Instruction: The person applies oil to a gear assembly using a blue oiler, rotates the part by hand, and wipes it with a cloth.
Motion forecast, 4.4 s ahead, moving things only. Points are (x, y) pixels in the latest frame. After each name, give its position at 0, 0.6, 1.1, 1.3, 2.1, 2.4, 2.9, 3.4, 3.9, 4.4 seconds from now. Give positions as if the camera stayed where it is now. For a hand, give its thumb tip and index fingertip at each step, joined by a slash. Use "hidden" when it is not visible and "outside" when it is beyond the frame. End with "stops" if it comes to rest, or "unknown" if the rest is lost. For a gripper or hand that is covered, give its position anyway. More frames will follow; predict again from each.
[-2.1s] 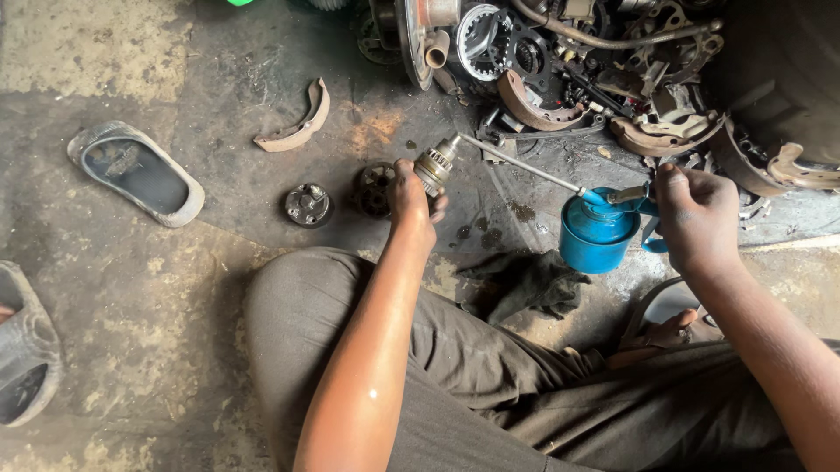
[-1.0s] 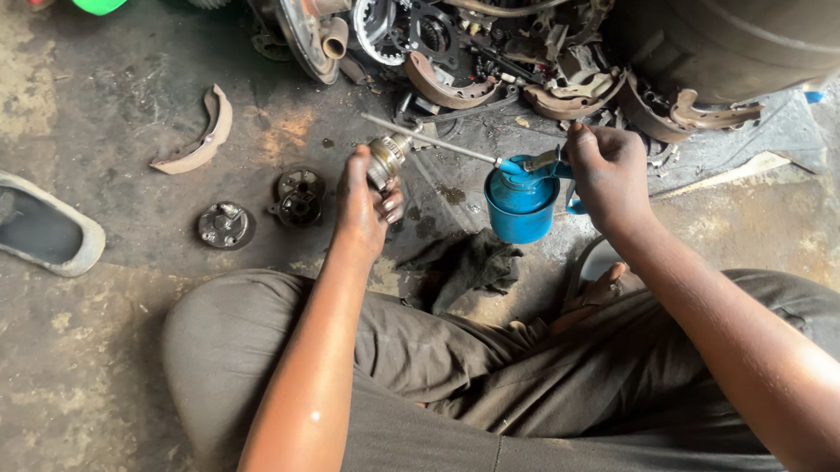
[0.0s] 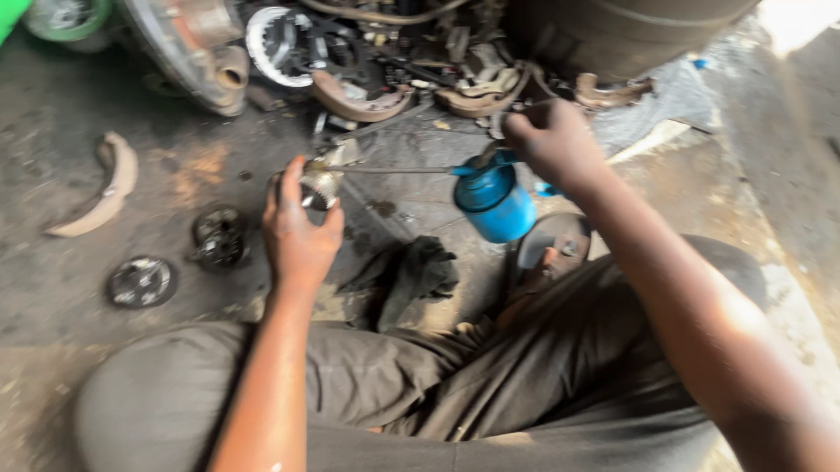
metal gear assembly: (319, 182) (314, 182) (315, 183) (319, 182) (314, 189) (301, 191) (314, 191) (386, 204) (388, 209) (392, 213)
blue oil can with long spout: (493, 198) (482, 201) (480, 196) (484, 193) (493, 185) (475, 179) (469, 170) (454, 167) stops
left hand: (334, 200)/(300, 157) (330, 201)/(295, 159) (327, 202)/(298, 159) (330, 202)/(303, 160) (298, 185)/(306, 194) (264, 188)/(291, 190) (277, 183)/(312, 200) (376, 208)/(360, 187) (360, 206)/(363, 201) (357, 206)/(366, 198)
right hand: (510, 120)/(515, 144) (499, 121)/(498, 140) (495, 115)/(496, 136) (496, 115)/(496, 137) (520, 100)/(529, 119) (504, 104)/(504, 128) (505, 111)/(513, 115) (406, 206)/(397, 201) (413, 233)/(404, 175) (424, 234)/(412, 179)

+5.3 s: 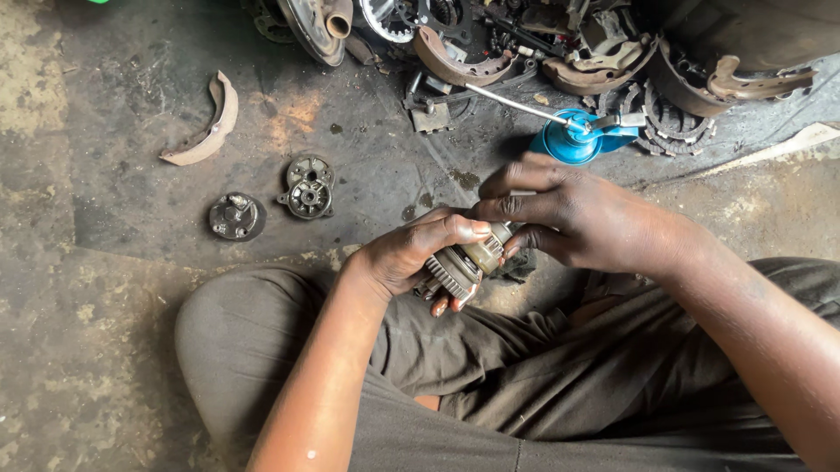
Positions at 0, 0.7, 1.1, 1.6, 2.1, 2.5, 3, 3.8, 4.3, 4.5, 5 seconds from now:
metal gear assembly: (470, 260) (408, 190) (363, 160) (375, 164) (375, 166) (378, 169) (380, 171) (365, 171) (366, 175) (364, 174) (380, 175)
blue oil can with long spout: (567, 140) (567, 140) (567, 140) (576, 159) (535, 168) (536, 165) (541, 164) (551, 158) (558, 159) (555, 159) (584, 144)
left hand: (478, 227)/(498, 262) (392, 155)/(434, 170) (340, 125)/(379, 136) (352, 129)/(383, 139) (351, 138)/(389, 137) (353, 140)/(393, 144) (355, 143)/(396, 145) (333, 137)/(387, 145) (328, 139)/(389, 150) (328, 139)/(389, 150) (348, 140)/(403, 153)
right hand: (522, 250)/(477, 219) (634, 139)/(619, 94) (625, 100)/(615, 111) (646, 83)/(649, 102) (640, 85)/(640, 129) (639, 83)/(652, 137) (642, 79)/(648, 137) (648, 82)/(659, 138) (651, 80)/(653, 136) (650, 79)/(658, 140) (701, 64)/(684, 111)

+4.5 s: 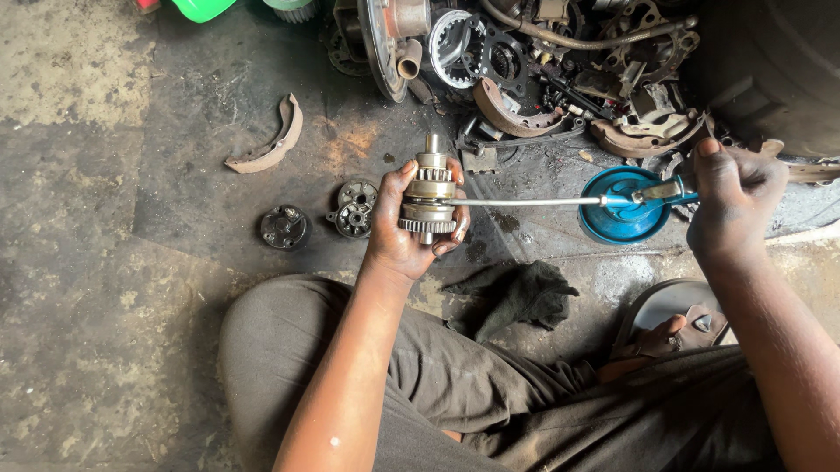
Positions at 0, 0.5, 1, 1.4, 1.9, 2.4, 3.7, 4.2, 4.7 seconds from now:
metal gear assembly: (429, 195) (442, 199) (440, 197) (441, 202) (447, 190) (453, 187) (482, 197) (514, 221) (511, 225)
blue oil can with long spout: (622, 205) (648, 196) (650, 196) (648, 200) (647, 199) (589, 193) (588, 200) (602, 190) (602, 190)
left hand: (404, 160)/(455, 178) (421, 163)/(466, 182) (404, 157)/(474, 168) (413, 170)/(462, 178) (442, 171)/(470, 165) (482, 209)/(463, 170) (477, 188)/(478, 178) (505, 188)/(475, 145) (486, 182)/(466, 144)
right hand: (707, 146)/(708, 203) (758, 139)/(737, 179) (763, 143)/(740, 179) (760, 144)/(743, 191) (774, 143)/(754, 156) (652, 148)/(647, 168) (647, 160)/(638, 174) (552, 180)/(540, 188) (528, 230)/(515, 208)

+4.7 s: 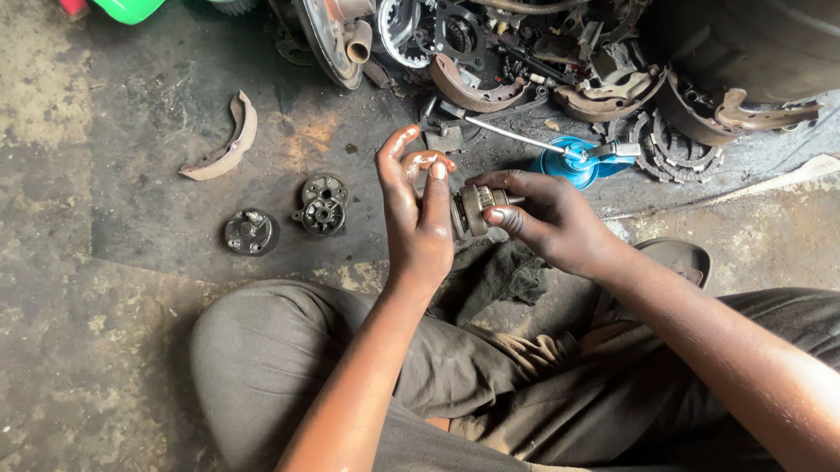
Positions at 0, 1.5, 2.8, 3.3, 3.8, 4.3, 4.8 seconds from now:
metal gear assembly: (474, 210) (415, 169) (376, 157) (376, 158) (378, 160) (420, 181) (462, 196)
blue oil can with long spout: (567, 165) (575, 164) (537, 202) (528, 210) (552, 188) (570, 176) (570, 176)
left hand: (442, 168)/(417, 129) (405, 138)/(412, 156) (348, 130)/(373, 148) (347, 132)/(375, 150) (347, 132)/(380, 144) (404, 145)/(427, 154) (455, 167)/(429, 135)
right hand: (492, 213)/(479, 191) (637, 117)/(628, 153) (582, 135)/(574, 165) (572, 139)/(562, 169) (608, 127)/(605, 155) (632, 118)/(647, 108) (467, 222)/(463, 176)

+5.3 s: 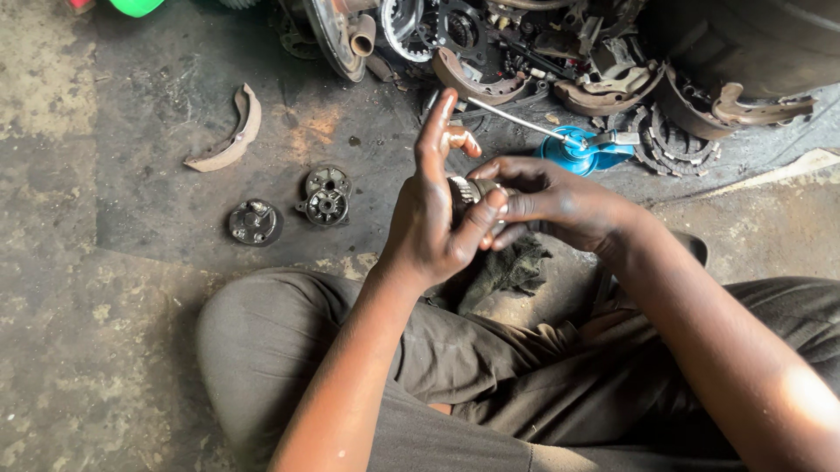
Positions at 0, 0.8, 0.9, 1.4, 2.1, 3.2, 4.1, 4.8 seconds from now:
metal gear assembly: (472, 197) (464, 202) (464, 202) (468, 188) (429, 176) (410, 174) (422, 175) hidden
dark cloth rag: (504, 270) (504, 270) (504, 270) (504, 270) (504, 270) (496, 207) (515, 197) (455, 223)
left hand: (495, 191)/(434, 103) (457, 174)/(387, 99) (463, 180)/(392, 101) (436, 166)/(432, 116) (411, 145)/(422, 158) (395, 141)/(407, 153) (398, 145)/(417, 168) (416, 178)/(421, 183)
right hand: (492, 207)/(470, 181) (481, 198)/(473, 175) (483, 203)/(473, 177) (499, 190)/(488, 157) (499, 241)/(476, 179) (512, 186)/(500, 164) (532, 140)/(545, 141) (463, 221)/(443, 192)

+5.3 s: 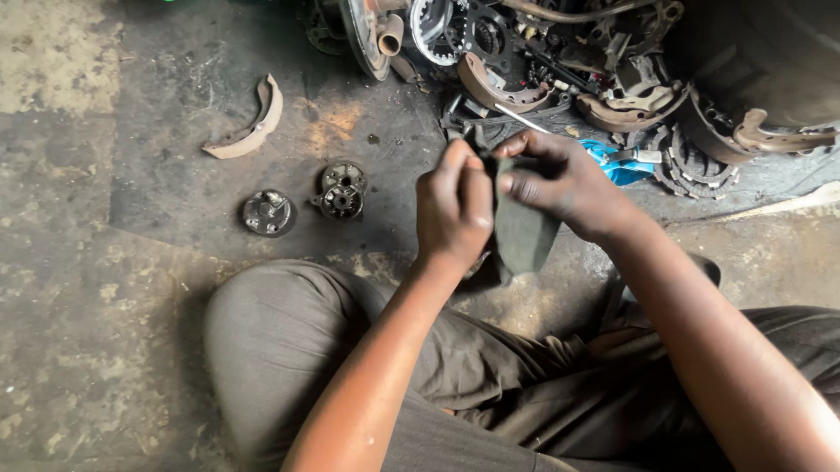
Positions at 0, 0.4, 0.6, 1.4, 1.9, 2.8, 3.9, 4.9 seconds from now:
metal gear assembly: hidden hidden hidden hidden hidden (476, 214) (422, 166) (511, 190)
dark cloth rag: (517, 223) (507, 219) (485, 202) (512, 234) (522, 265) (530, 289) (530, 199) (508, 247)
left hand: (473, 164)/(477, 176) (466, 162)/(471, 168) (456, 157)/(470, 163) (475, 183)/(478, 185) (476, 182)/(477, 189) (445, 181)/(457, 185) (385, 152)/(432, 163) (464, 183)/(485, 188)
right hand: (502, 191)/(496, 161) (496, 223)/(489, 169) (489, 229)/(486, 178) (505, 243)/(498, 193) (495, 222)/(495, 207) (510, 240)/(487, 237) (568, 160)/(532, 157) (491, 217)/(497, 180)

